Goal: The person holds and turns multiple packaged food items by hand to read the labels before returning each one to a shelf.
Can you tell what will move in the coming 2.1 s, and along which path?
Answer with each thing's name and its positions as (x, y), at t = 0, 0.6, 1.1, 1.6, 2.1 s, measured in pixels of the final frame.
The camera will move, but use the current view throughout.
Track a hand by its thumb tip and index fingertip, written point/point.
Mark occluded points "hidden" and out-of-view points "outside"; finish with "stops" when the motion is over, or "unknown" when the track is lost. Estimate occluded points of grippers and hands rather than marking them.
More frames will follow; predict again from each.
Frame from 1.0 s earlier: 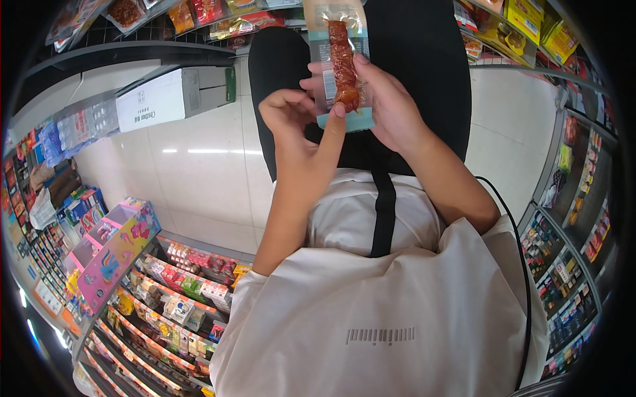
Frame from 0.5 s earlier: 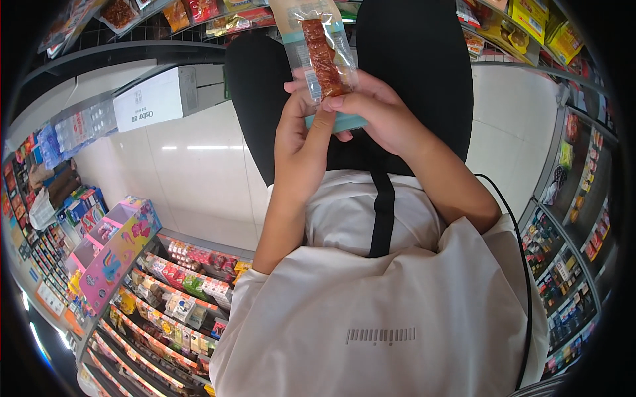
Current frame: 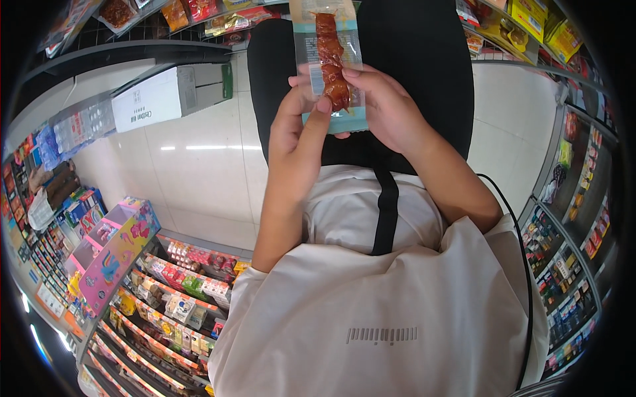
clear teal and tan packet of red meat skewer snack: (331, 62) (306, 77) (284, 105) (88, 99) hidden
left hand: (323, 100)/(333, 91) (293, 82)/(291, 85) (299, 145)/(306, 147) (114, 137)/(118, 132) (31, 175)/(42, 156)
right hand: (349, 75)/(314, 69) (329, 99)/(312, 93) (322, 126)/(319, 126) (319, 115)/(314, 120) (314, 122)/(309, 126)

